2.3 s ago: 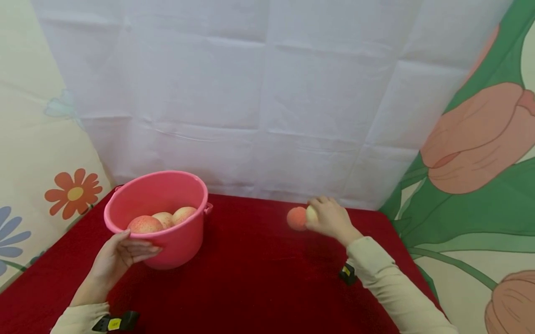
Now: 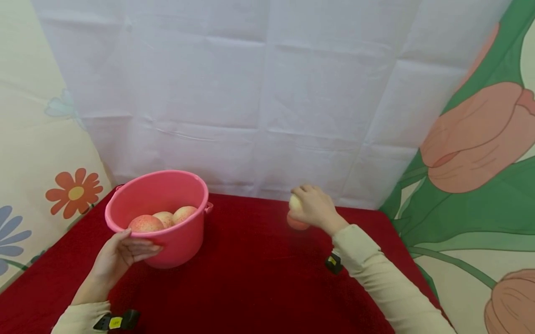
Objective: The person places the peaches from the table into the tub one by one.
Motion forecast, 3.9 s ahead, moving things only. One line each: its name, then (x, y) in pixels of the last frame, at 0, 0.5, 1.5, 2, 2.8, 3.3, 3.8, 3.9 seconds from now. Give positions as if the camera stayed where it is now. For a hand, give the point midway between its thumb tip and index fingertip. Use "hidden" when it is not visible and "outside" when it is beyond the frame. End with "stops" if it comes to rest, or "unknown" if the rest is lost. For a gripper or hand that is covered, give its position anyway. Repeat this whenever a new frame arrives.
pale yellow-pink peach: (298, 203) (289, 200) (270, 197) (261, 198) (246, 194) (237, 191) (224, 187) (221, 187)
right hand: (293, 204) (284, 201) (265, 198) (255, 200) (240, 194) (230, 192) (218, 189) (216, 189)

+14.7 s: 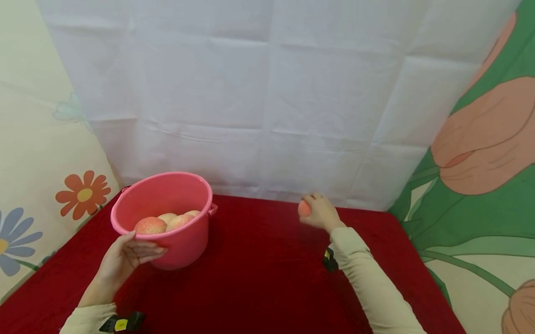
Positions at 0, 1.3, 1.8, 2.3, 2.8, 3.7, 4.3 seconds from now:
orange-pink peach: (306, 209) (306, 202) (305, 200) (298, 193) (290, 188) (268, 183) (249, 183)
right hand: (304, 209) (302, 201) (300, 200) (293, 193) (285, 188) (263, 183) (244, 183)

